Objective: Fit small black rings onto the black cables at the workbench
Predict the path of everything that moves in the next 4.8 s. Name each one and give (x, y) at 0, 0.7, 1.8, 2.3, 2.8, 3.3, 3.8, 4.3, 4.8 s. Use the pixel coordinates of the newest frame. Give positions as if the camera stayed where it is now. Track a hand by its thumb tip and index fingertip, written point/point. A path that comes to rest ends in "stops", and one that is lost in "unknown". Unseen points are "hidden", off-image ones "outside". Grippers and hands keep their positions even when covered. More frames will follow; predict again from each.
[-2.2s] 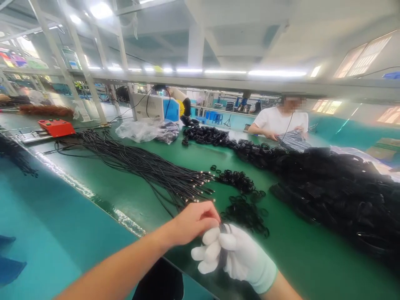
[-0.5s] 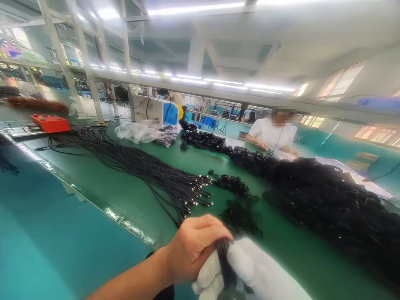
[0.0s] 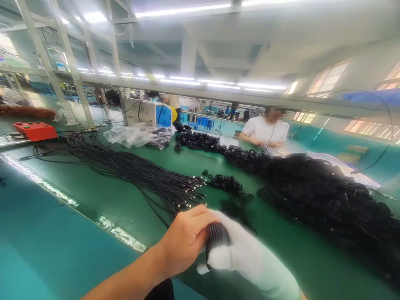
black cable with metal plugs: (217, 242) (215, 236) (217, 230) (212, 230) (247, 213) (235, 212) (247, 211) (236, 218) (221, 224)
small black ring: hidden hidden hidden hidden (215, 223) (218, 218) (226, 208) (224, 238) (226, 239)
left hand: (207, 224)/(224, 228) (210, 223)/(211, 218) (209, 244)/(209, 249) (201, 225)/(208, 227) (211, 218)/(211, 220) (218, 211)/(216, 217) (221, 203)/(218, 210) (219, 237)/(223, 236) (224, 247)/(226, 222)
right hand: (209, 262)/(198, 219) (214, 232)/(205, 232) (213, 222)/(206, 220) (200, 246)/(201, 247) (243, 203)/(239, 199) (224, 212)/(225, 204) (253, 220)/(237, 210) (229, 225)/(225, 214) (213, 228)/(212, 206)

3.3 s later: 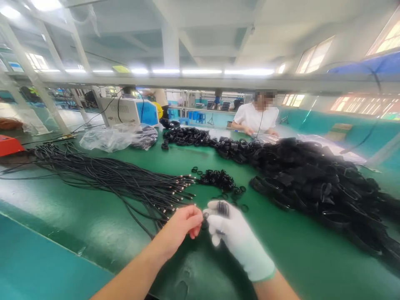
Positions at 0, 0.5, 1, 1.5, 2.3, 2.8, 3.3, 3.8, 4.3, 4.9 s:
black cable with metal plugs: (223, 213) (232, 214) (221, 222) (208, 229) (221, 228) (209, 226) (201, 221) (200, 221) (199, 226) (199, 229)
small black ring: (204, 223) (208, 213) (207, 248) (213, 246) (208, 223) hidden hidden hidden hidden hidden
left hand: (203, 214)/(202, 222) (202, 208)/(202, 215) (201, 248)/(207, 246) (209, 257)/(213, 226) (204, 213)/(208, 202) (203, 212)/(212, 210) (202, 217)/(207, 206) (203, 227)/(201, 228) (203, 226)/(198, 230) (192, 223)/(198, 220)
right hand: (209, 216)/(212, 205) (238, 225)/(222, 213) (213, 233)/(210, 218) (198, 235)/(199, 208) (215, 243)/(204, 211) (216, 223)/(203, 226) (210, 208)/(192, 216) (198, 240)/(194, 209) (199, 238)/(193, 220) (197, 239)/(192, 222)

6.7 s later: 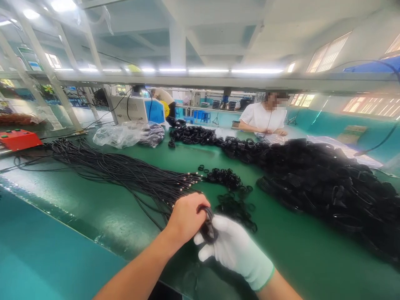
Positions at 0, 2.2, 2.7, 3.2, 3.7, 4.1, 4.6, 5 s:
black cable with metal plugs: hidden (135, 201) (141, 204) (128, 173) (202, 236) (213, 217) (221, 247) (215, 239)
left hand: (199, 211)/(210, 209) (131, 198)/(136, 200) (136, 200)/(141, 200) (128, 171)/(138, 169) (200, 219)/(200, 224) (211, 203)/(211, 211) (201, 261)/(197, 268) (209, 210)/(207, 214)

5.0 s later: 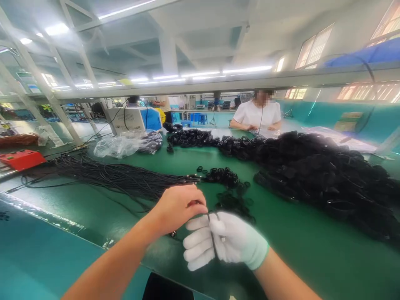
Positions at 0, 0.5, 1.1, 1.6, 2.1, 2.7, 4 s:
black cable with metal plugs: (211, 232) (221, 220) (219, 226) (207, 245) (216, 222) (199, 259) (203, 243)
left hand: (205, 207)/(204, 211) (200, 240)/(199, 250) (191, 218)/(195, 227) (202, 228)/(198, 227) (185, 226)/(188, 231) (191, 240)/(190, 240) (199, 224)/(195, 227)
right hand: (213, 223)/(190, 229) (221, 197)/(218, 203) (224, 210)/(207, 206) (204, 236)/(189, 241) (215, 201)/(202, 195) (195, 251)/(180, 257) (196, 237)/(190, 239)

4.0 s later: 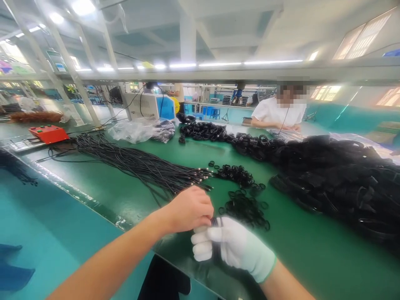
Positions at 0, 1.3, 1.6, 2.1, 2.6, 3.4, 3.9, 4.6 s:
black cable with metal plugs: (216, 240) (209, 242) (211, 243) (215, 271) (217, 255) (218, 232) (218, 232) (268, 204)
left hand: (211, 220)/(206, 221) (203, 243)/(205, 230) (203, 244)/(206, 236) (205, 247)/(222, 240) (210, 234)/(227, 238) (211, 215)/(215, 214) (212, 218)/(213, 220) (217, 209)/(217, 212)
right hand: (210, 233)/(203, 234) (200, 256)/(187, 255) unknown

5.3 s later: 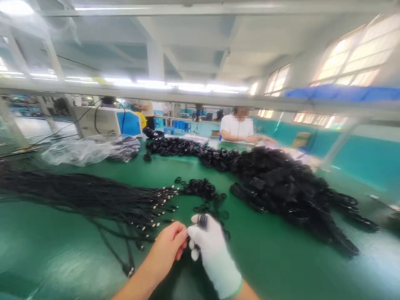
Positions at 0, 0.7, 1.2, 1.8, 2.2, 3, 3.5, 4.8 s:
black cable with metal plugs: (202, 225) (197, 235) (186, 248) (194, 248) (185, 242) (181, 239) (177, 243) hidden
small black ring: (188, 237) (180, 271) (190, 268) (181, 243) hidden hidden hidden hidden
left hand: (191, 228)/(185, 242) (173, 274)/(177, 266) (186, 280)/(188, 244) (178, 236)/(181, 234) (180, 231)/(192, 225) (183, 247)/(180, 248) (166, 239)/(181, 234) unknown
right hand: (188, 227)/(194, 220) (188, 251)/(185, 234) unknown

